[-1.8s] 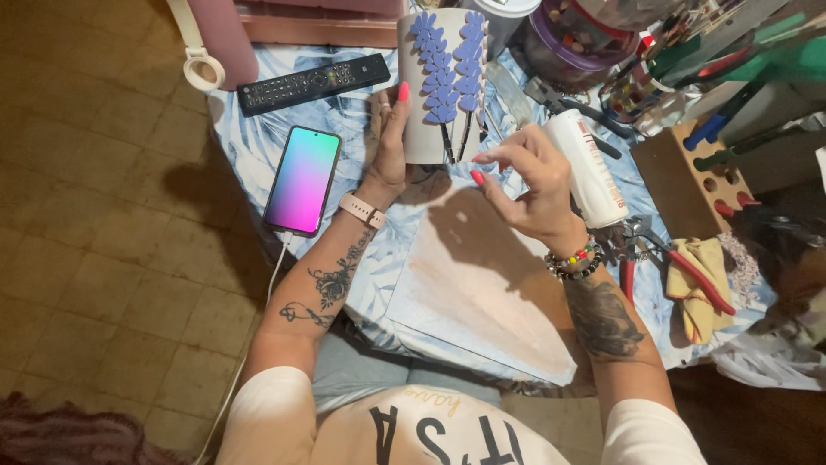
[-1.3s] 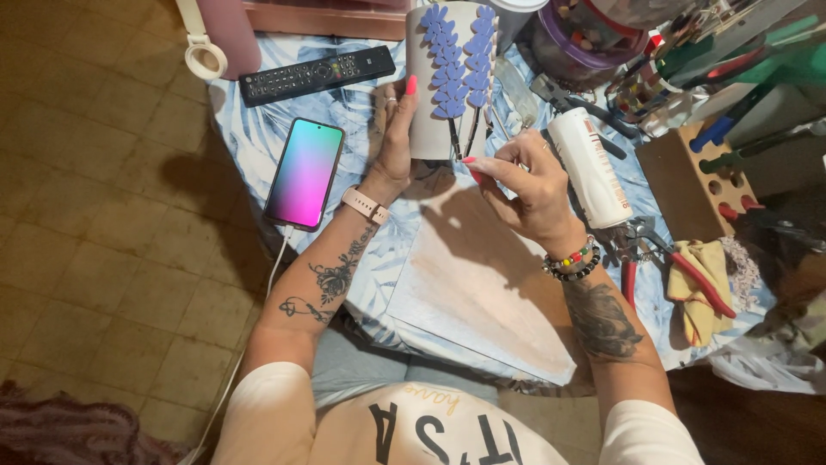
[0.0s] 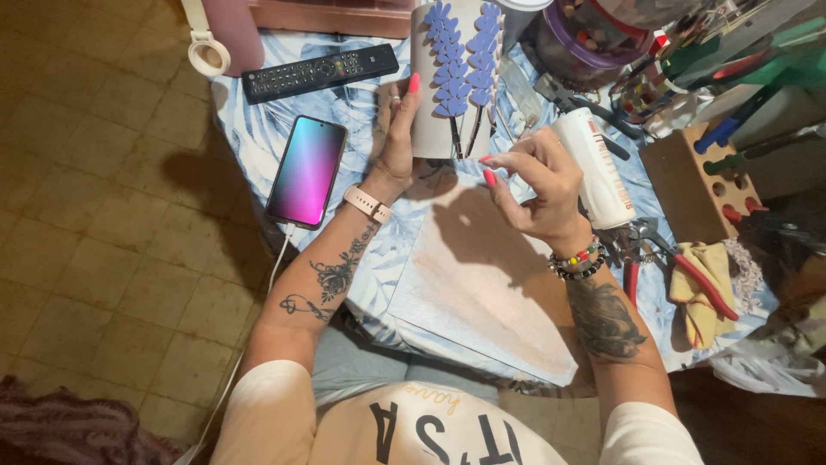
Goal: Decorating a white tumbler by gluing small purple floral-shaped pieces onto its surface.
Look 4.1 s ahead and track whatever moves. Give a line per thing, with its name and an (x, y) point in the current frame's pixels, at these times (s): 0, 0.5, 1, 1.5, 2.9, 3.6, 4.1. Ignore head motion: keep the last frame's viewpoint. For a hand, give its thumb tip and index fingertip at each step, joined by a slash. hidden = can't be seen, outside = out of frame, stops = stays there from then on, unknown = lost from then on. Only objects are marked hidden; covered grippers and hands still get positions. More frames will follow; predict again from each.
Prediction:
white tumbler with purple flowers: (454, 80) (461, 83) (463, 86) (463, 87) (461, 85) (451, 87) (473, 96)
left hand: (413, 93)/(413, 70) (422, 89)/(421, 86) (422, 90)/(423, 84) (424, 90)/(423, 85) (423, 92)/(425, 88) (412, 99)/(398, 81) (435, 96)/(439, 90)
right hand: (496, 169)/(488, 160) (482, 175)/(478, 156) (479, 180)/(474, 157) (470, 211)/(460, 142) (617, 109)/(591, 116) (600, 105)/(581, 119) (577, 117)/(566, 117)

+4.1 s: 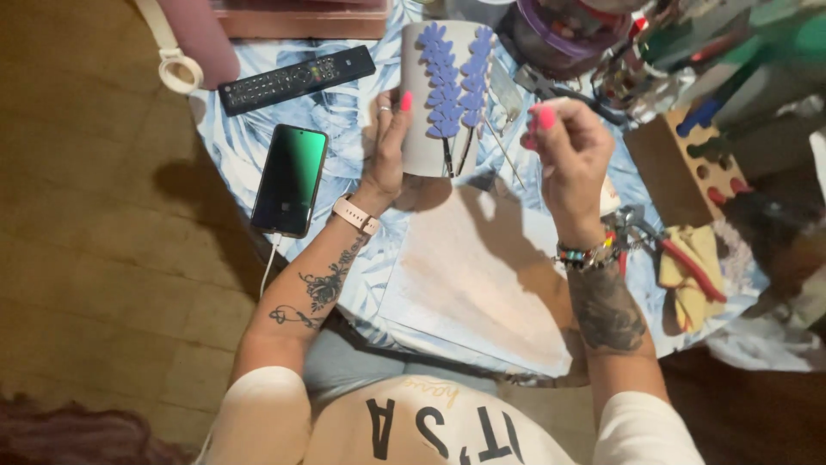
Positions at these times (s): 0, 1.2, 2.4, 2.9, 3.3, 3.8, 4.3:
white tumbler with purple flowers: (444, 98) (416, 80) (447, 81) (452, 85) stops
left hand: (406, 101)/(411, 93) (381, 109)/(397, 74) (482, 152)/(479, 112) (488, 162)/(484, 124) stops
right hand: (544, 116)/(534, 116) (433, 166)/(525, 88) (494, 136)/(515, 120) (503, 129)/(517, 122) stops

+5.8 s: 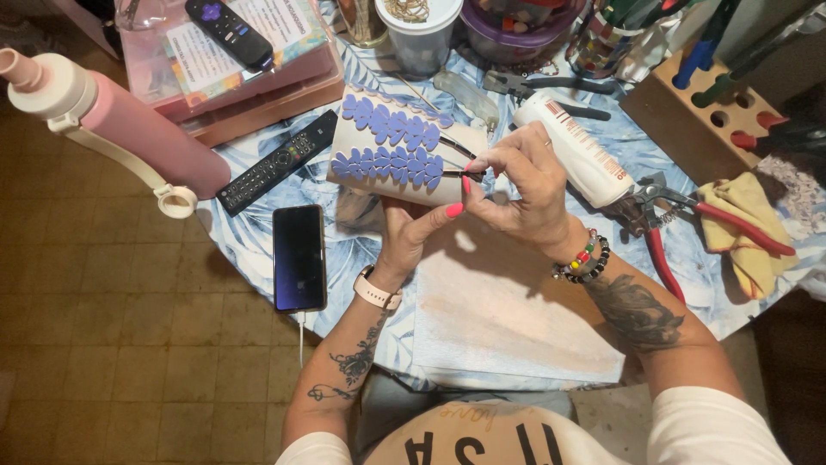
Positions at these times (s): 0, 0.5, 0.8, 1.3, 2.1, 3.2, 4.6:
white tumbler with purple flowers: (407, 146) (407, 146) (406, 146) (397, 145) (386, 142) (393, 148) (397, 145)
left hand: (460, 206)/(447, 164) (462, 206)/(439, 155) (457, 209)/(440, 164) (453, 209)/(442, 167) (447, 209)/(429, 168) (455, 214)/(437, 169) (456, 216)/(439, 175)
right hand: (458, 176)/(475, 169) (461, 176)/(475, 167) (460, 176)/(476, 167) (470, 180)/(483, 163) (455, 233)/(452, 172) (467, 199)/(479, 182) (465, 177)/(483, 175)

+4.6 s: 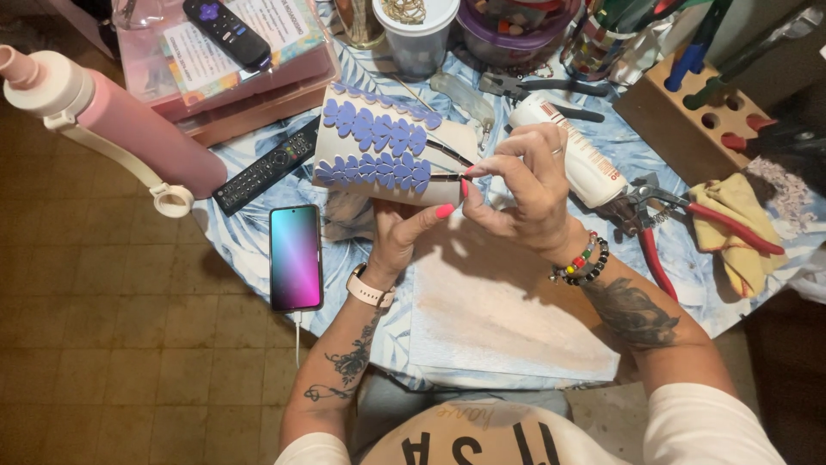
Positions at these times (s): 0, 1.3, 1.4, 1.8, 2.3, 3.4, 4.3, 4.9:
white tumbler with purple flowers: (394, 145) (388, 142) (388, 142) (391, 143) (392, 144) (392, 145) (362, 160) (377, 165)
tiny black stem piece: (465, 177) (465, 170) (465, 170) (462, 173) (460, 176) (468, 180) (504, 255) (520, 289)
right hand: (460, 176)/(478, 174) (474, 172)/(479, 166) (472, 173)/(480, 168) (469, 175)/(475, 170) (460, 180)/(469, 174) (463, 179)/(472, 177) (549, 219)/(549, 227) (523, 292)/(524, 284)

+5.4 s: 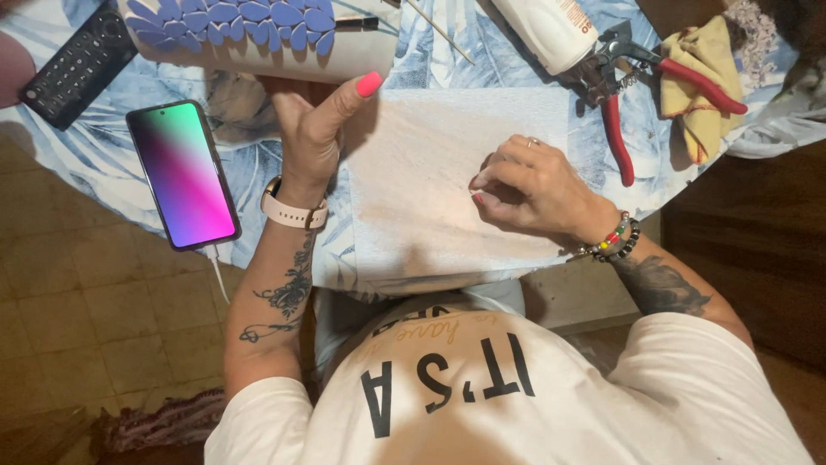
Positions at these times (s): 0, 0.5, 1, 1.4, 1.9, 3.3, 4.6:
white tumbler with purple flowers: (262, 31) (260, 36) (262, 38) (262, 40) (264, 35) outside outside
tiny black stem piece: (472, 190) (473, 189) (472, 193) (471, 196) (466, 193) (412, 27) (411, 30)
left hand: (374, 84)/(334, 32) (378, 88)/(353, 50) (379, 84)/(350, 42) (382, 89)/(362, 56) (385, 88)/(372, 65) (393, 96)/(372, 39) (391, 98)/(374, 42)
right hand: (474, 195)/(478, 186) (477, 191)/(481, 186) (478, 192)/(482, 194) (476, 197)/(480, 192) (473, 190)/(484, 189) (414, 30)/(426, 21) (416, 31)/(428, 29)

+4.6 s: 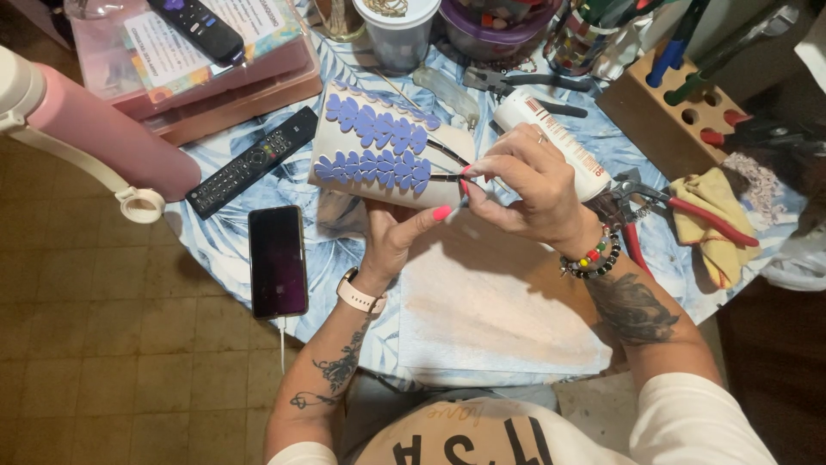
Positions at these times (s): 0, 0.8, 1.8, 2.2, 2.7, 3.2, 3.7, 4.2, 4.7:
left hand: (443, 215)/(434, 179) (446, 212)/(424, 160) (433, 207)/(420, 165) (434, 208)/(423, 169) (442, 211)/(430, 170) (436, 207)/(424, 168) stops

